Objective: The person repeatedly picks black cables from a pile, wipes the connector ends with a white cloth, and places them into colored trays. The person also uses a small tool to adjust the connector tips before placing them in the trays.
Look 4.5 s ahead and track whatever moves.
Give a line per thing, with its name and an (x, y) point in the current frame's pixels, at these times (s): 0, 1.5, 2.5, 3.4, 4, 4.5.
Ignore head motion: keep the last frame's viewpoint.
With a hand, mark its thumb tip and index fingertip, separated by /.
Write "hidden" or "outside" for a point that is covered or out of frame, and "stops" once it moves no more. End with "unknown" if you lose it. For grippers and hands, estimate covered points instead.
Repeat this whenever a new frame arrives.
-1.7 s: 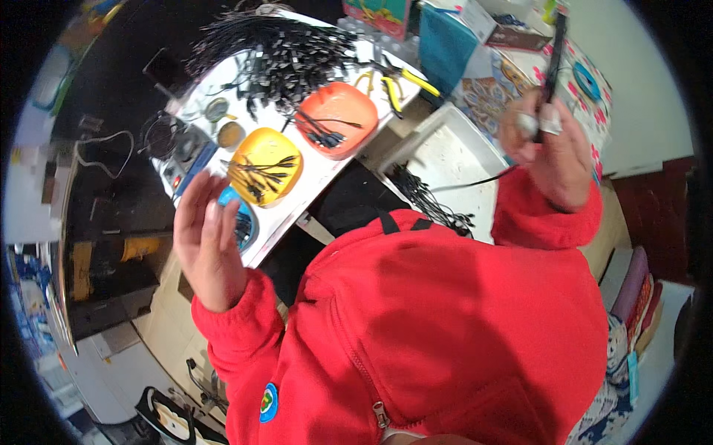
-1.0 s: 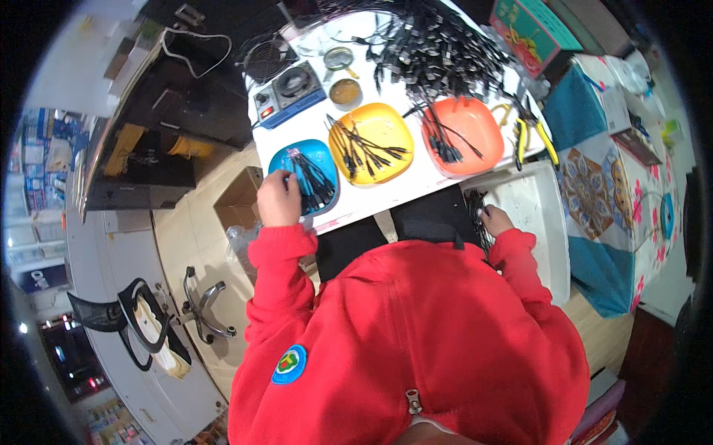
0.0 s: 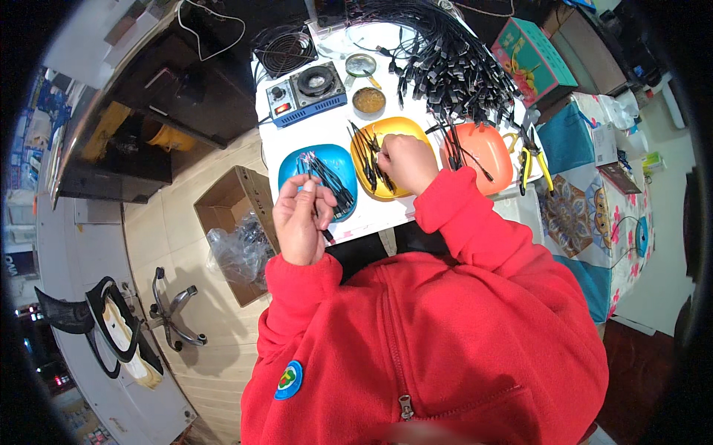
black multi-head cable bundle: (319, 220) (409, 273) (420, 268) (400, 254) (412, 268) (424, 262)
left hand: (308, 181)/(314, 179) (408, 275)/(405, 266) (416, 278)/(419, 260) (399, 230)/(401, 220) (413, 247)/(416, 231) (422, 259)/(427, 245)
right hand: (383, 154)/(390, 153) (428, 269)/(432, 256) (430, 261)/(417, 245) (458, 164)/(461, 162) (426, 259)/(433, 250) (441, 264)/(438, 251)

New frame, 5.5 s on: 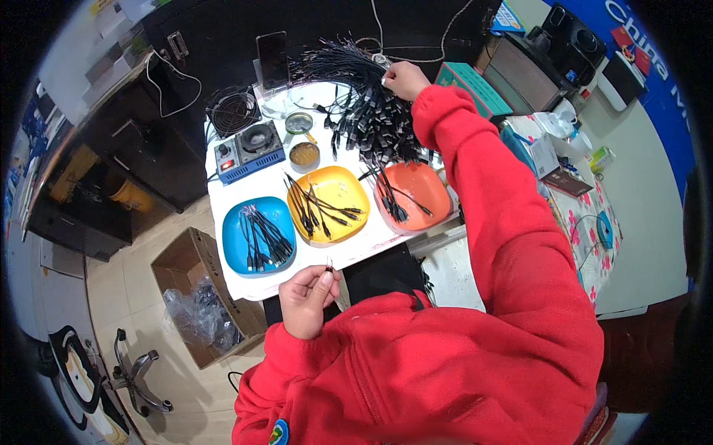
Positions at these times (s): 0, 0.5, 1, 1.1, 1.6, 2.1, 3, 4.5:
black multi-head cable bundle: (334, 287) (316, 271) (324, 279) (325, 264) (331, 330) (333, 334) (353, 324) (353, 307)
left hand: (329, 274)/(337, 274) (314, 270)/(322, 270) (314, 252)/(325, 243) (308, 228)/(322, 218) (323, 335)/(335, 324) (318, 314)/(334, 303) (347, 327)/(360, 323) (350, 313)/(359, 306)
right hand: (383, 82)/(385, 80) (402, 80)/(407, 76) (399, 91)/(399, 95) (389, 184)/(395, 178) (389, 276)/(378, 271) (368, 297)/(363, 282) (373, 311)/(358, 296) (360, 293)/(360, 289)

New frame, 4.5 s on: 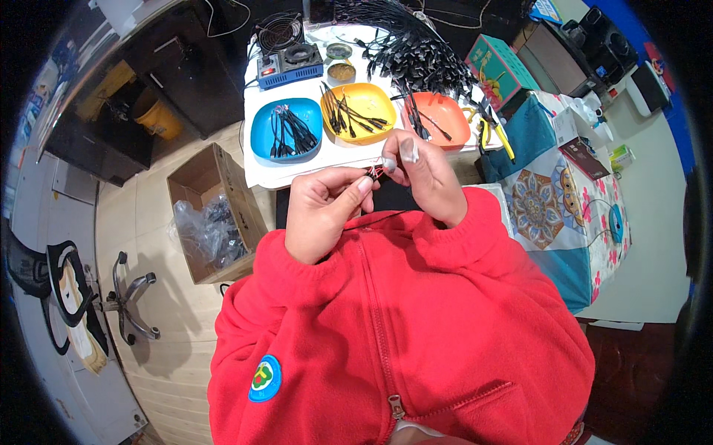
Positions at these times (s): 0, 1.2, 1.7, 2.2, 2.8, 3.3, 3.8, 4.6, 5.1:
black multi-head cable bundle: (371, 178) (382, 193) (383, 205) (375, 209) (364, 220) (368, 230) (375, 222) (377, 214) (366, 165)
left hand: (368, 184)/(377, 181) (373, 199)/(377, 189) (373, 209)/(376, 203) (369, 215)/(374, 209) (362, 215)/(372, 205) (366, 216)/(381, 207) (372, 223)/(380, 214) (371, 219)/(379, 210) (361, 174)/(363, 158)
right hand: (382, 158)/(381, 162) (399, 194)/(401, 180) (406, 204)/(406, 192) (402, 198)/(395, 181) (427, 179)/(428, 169) (400, 215)/(399, 199) (407, 219)/(405, 203) (403, 218)/(404, 206) (399, 158)/(400, 149)

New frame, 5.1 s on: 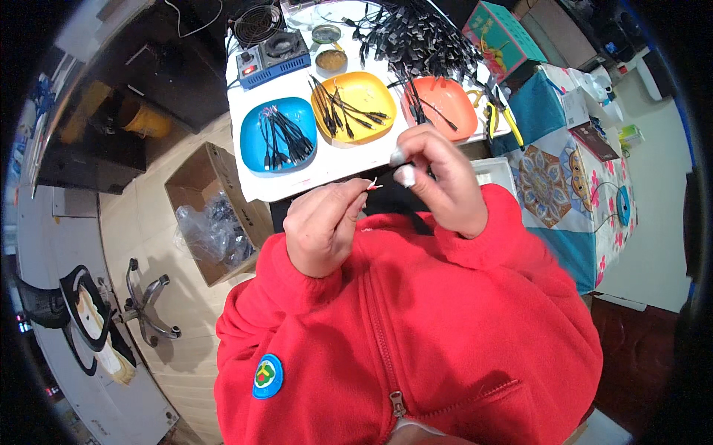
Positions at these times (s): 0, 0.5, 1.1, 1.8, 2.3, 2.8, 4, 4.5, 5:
black multi-head cable bundle: (368, 189) (324, 46) (321, 64) (296, 49) (270, 54) (271, 53) (631, 253) (437, 210) hidden
left hand: (363, 197)/(364, 182) (317, 50)/(321, 42) (322, 68)/(326, 66) (292, 52)/(293, 47) (265, 55)/(266, 50) (262, 53)/(265, 53) (343, 117)/(340, 83) (264, 172)/(266, 162) (283, 129)/(270, 138)
right hand: (402, 174)/(404, 163) (422, 135)/(417, 126) (407, 140)/(404, 130) (405, 149)/(404, 138) (399, 150)/(399, 141) (402, 149)/(402, 139) (618, 258)/(606, 241) (434, 214)/(440, 213) (451, 188)/(454, 193)

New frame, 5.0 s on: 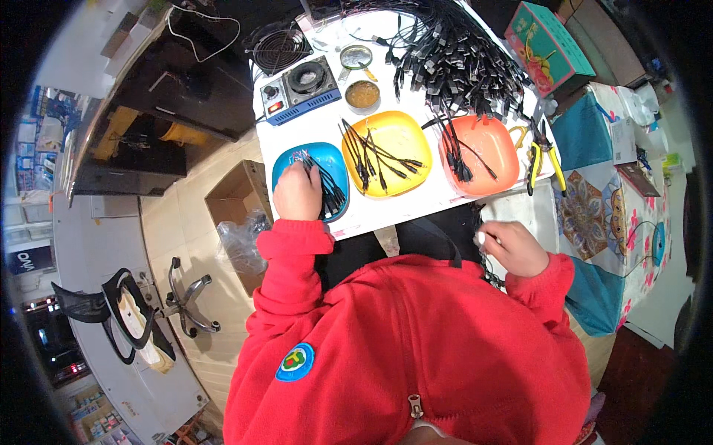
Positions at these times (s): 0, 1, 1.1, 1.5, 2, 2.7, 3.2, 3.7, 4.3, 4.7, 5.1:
black multi-head cable bundle: (312, 172) (327, 217) (342, 233) (379, 285) (390, 291) (401, 308) (400, 309) (405, 260) (393, 247) (392, 261) (406, 271)
short black connector cable: hidden (370, 236) (372, 257) hidden hidden hidden hidden hidden hidden hidden hidden
left hand: (316, 167)/(304, 176) (323, 219)/(334, 209) (339, 236)/(345, 225) (374, 269)/(379, 256) (387, 286)/(396, 276) (392, 307)/(401, 300) (399, 310)/(400, 300) (404, 266)/(408, 255) (392, 242)/(398, 236) (389, 237)/(396, 226) (404, 256)/(409, 238)
right hand: (484, 240)/(487, 242) (373, 215)/(372, 207) (375, 238)/(372, 232) (398, 266)/(398, 262) (410, 274)/(409, 259) (415, 304)/(409, 292) (414, 305)/(403, 292) (423, 246)/(406, 240) (455, 131)/(458, 135) (467, 145)/(471, 144) (421, 262)/(431, 262)

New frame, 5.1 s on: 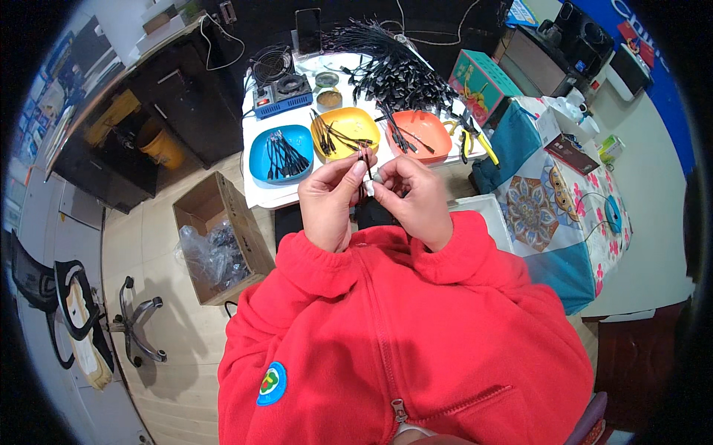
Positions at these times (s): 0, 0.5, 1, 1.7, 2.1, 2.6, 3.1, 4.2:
black multi-head cable bundle: (362, 189) (361, 198) (368, 194) (353, 190) (339, 180) (353, 119) (343, 172) (386, 167)
left hand: (359, 166)/(363, 154) (361, 171)/(367, 164) (365, 182)/(375, 178) (353, 184)/(358, 186) (339, 176)/(348, 179) (341, 71)/(355, 71) (339, 179)/(349, 180) (383, 166)/(393, 162)
right hand: (375, 184)/(383, 181) (379, 181)/(385, 174) (386, 168)/(382, 162) (419, 59)/(424, 59) (411, 59)/(419, 68) (376, 231)/(384, 221) (394, 121)/(382, 113) (405, 158)/(400, 149)

